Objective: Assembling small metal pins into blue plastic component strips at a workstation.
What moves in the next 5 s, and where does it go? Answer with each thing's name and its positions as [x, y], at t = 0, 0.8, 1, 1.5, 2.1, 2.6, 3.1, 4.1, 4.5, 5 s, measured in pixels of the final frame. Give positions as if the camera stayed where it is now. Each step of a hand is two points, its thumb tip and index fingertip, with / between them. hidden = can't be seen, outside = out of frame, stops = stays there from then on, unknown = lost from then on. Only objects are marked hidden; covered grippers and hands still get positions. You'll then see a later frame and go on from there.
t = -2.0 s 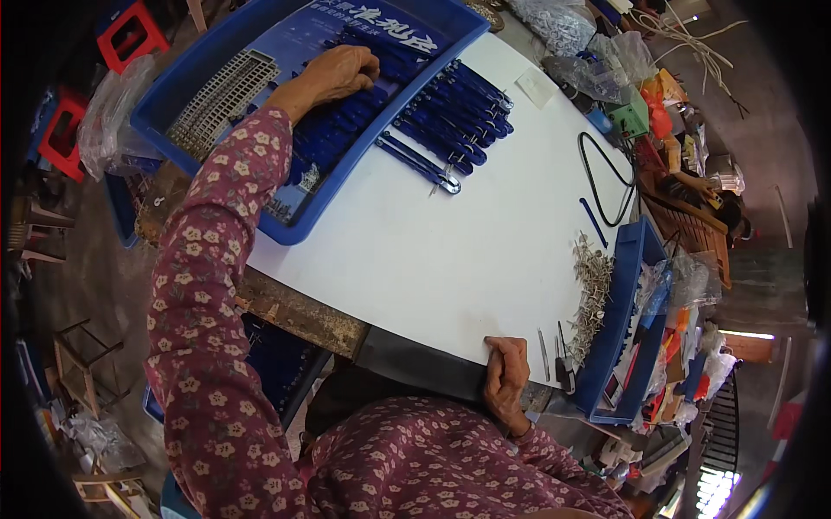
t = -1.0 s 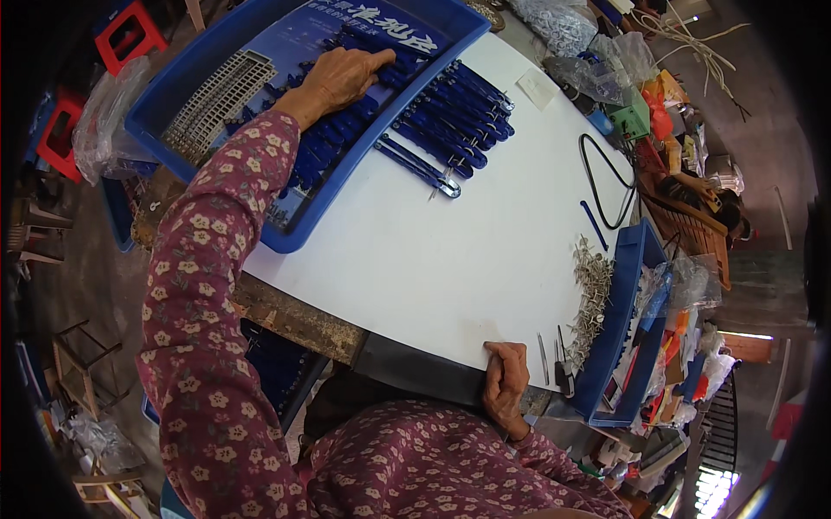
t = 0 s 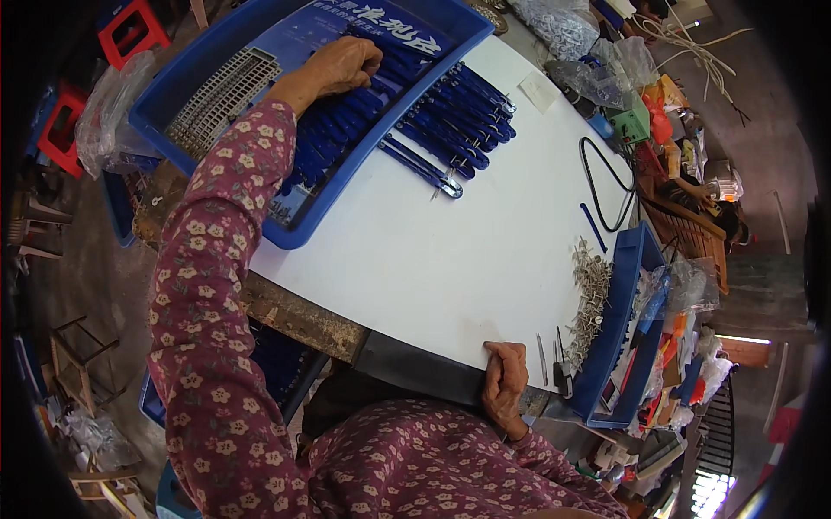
left hand: [364, 79]/[367, 68] [377, 71]/[388, 58] [377, 71]/[389, 58] [377, 68]/[385, 60] [372, 72]/[383, 63] [367, 73]/[366, 68] [379, 66]/[398, 55] [378, 65]/[379, 54] [375, 66]/[393, 55] [376, 67]/[385, 59]

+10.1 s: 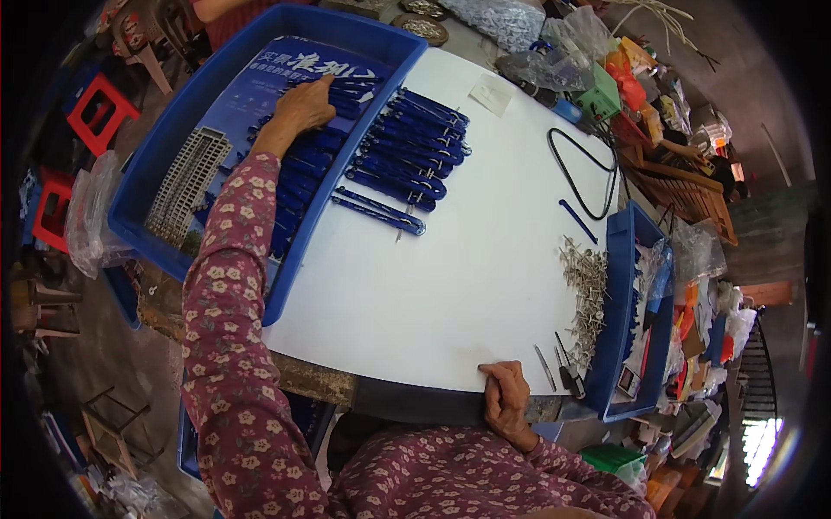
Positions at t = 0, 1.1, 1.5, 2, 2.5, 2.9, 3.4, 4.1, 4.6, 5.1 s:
blue plastic strip: [579, 221] [579, 221] [579, 221] [579, 221] [571, 218] [566, 214] [592, 215] [601, 232] [588, 226] [575, 213]
left hand: [323, 106]/[331, 74] [288, 99]/[305, 74] [278, 91]/[296, 66] [476, 111]/[486, 102] [555, 207]/[563, 204] [550, 202]/[553, 200] [576, 210]/[574, 212] [588, 230]/[584, 235] [576, 223]/[574, 228] [563, 208]/[563, 211]
right hand: [494, 381]/[488, 366] [477, 384]/[479, 370] [469, 384]/[472, 371] [465, 384]/[474, 378] [462, 388]/[468, 385] [463, 388]/[467, 385] [462, 387]/[467, 378] stops

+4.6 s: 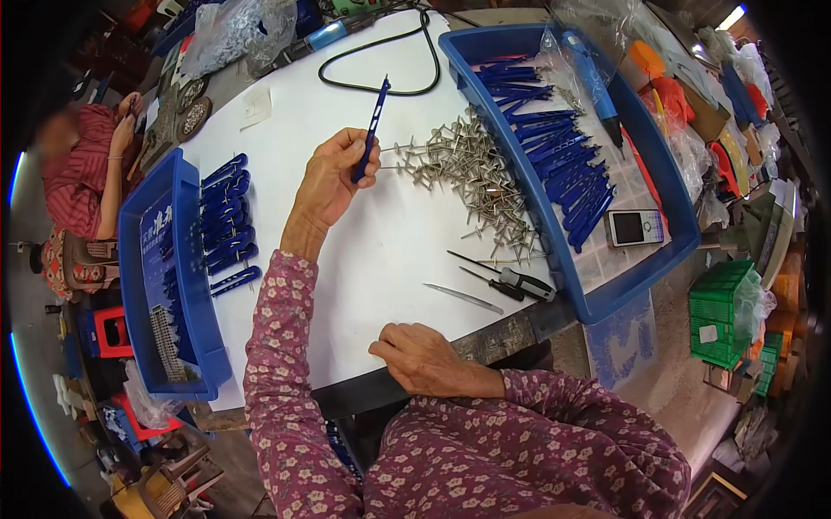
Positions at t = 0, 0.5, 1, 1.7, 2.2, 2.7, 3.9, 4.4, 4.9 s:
blue plastic strip: [371, 131] [375, 122] [405, 111] [402, 117] [407, 111] stops
left hand: [363, 140]/[371, 143] [365, 128]/[372, 129] [385, 119]/[388, 113] [365, 157]/[365, 148] [294, 257]/[295, 253] [294, 279]/[295, 273] [207, 360]/[202, 351] [211, 356]/[199, 341] [210, 360]/[202, 343]
right hand: [394, 360]/[383, 353] [393, 362]/[385, 356] [393, 364]/[388, 358] [400, 349]/[388, 348] [411, 338]/[394, 338] [413, 338]/[399, 338] [403, 333]/[394, 333] [406, 334]/[394, 334] [417, 332]/[396, 331]

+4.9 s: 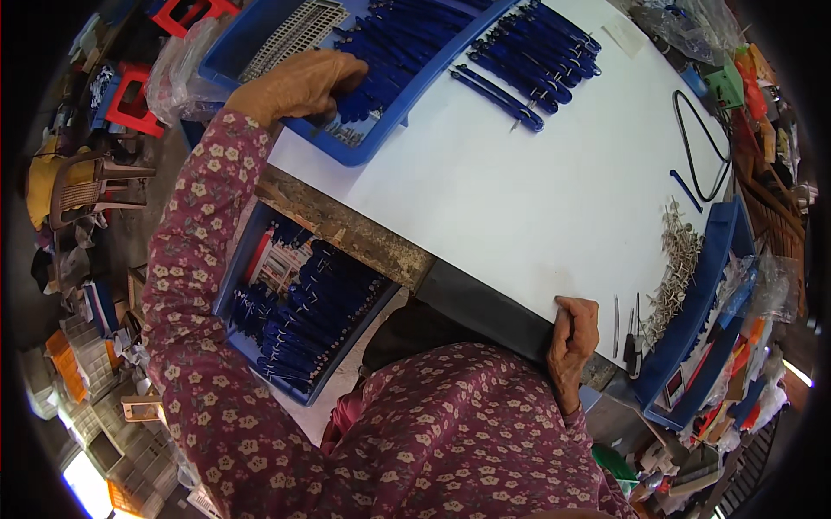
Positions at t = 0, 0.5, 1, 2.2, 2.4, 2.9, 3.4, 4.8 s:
blue plastic strip: hidden hidden hidden hidden hidden hidden [503, 168] [585, 316]
left hand: [327, 110]/[345, 87] [353, 118]/[364, 86] [366, 86]/[368, 71] [374, 48]/[382, 37] [359, 36]/[366, 25] outside [513, 160]/[526, 126] [606, 301]/[612, 299]
right hand: [570, 314]/[564, 300] [567, 313]/[562, 304] [571, 313]/[566, 302] [571, 327]/[571, 316] [587, 340]/[591, 332] [616, 358]/[621, 350] [634, 345]/[639, 336] [622, 327]/[623, 315]

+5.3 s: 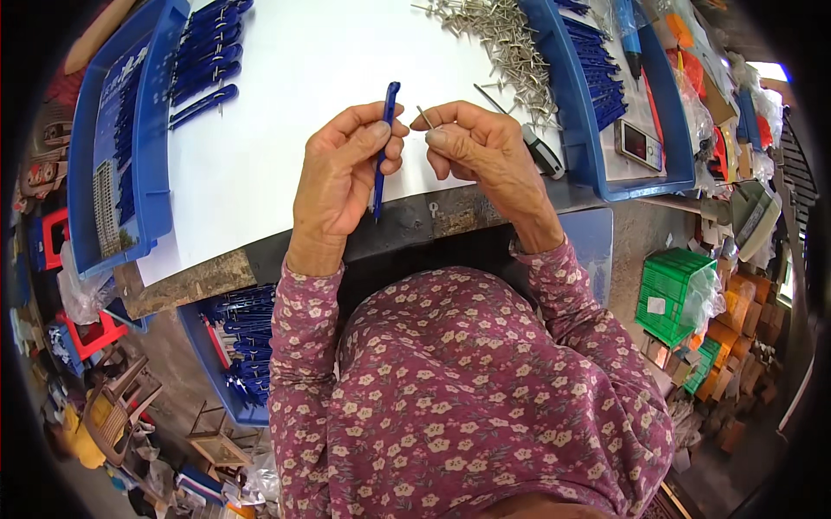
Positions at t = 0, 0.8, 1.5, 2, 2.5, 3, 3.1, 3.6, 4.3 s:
small metal pin: [426, 119] [404, 124] [404, 134] [403, 142] [410, 144] [424, 151] [423, 151] [419, 150] [414, 156]
left hand: [381, 123]/[397, 108] [366, 122]/[392, 119] [383, 130]/[396, 125] [389, 138]/[395, 128] [402, 142]/[404, 129] [412, 148]/[412, 140] [413, 147]/[414, 141] [407, 147]/[412, 149] [407, 152]/[412, 155]
right hand: [433, 132]/[417, 128] [413, 131]/[398, 132] [412, 142]/[400, 139] [412, 150]/[399, 148] [419, 148]/[408, 155] [428, 163]/[424, 148] [429, 164]/[421, 145] [428, 157]/[417, 138] [411, 168]/[408, 159]

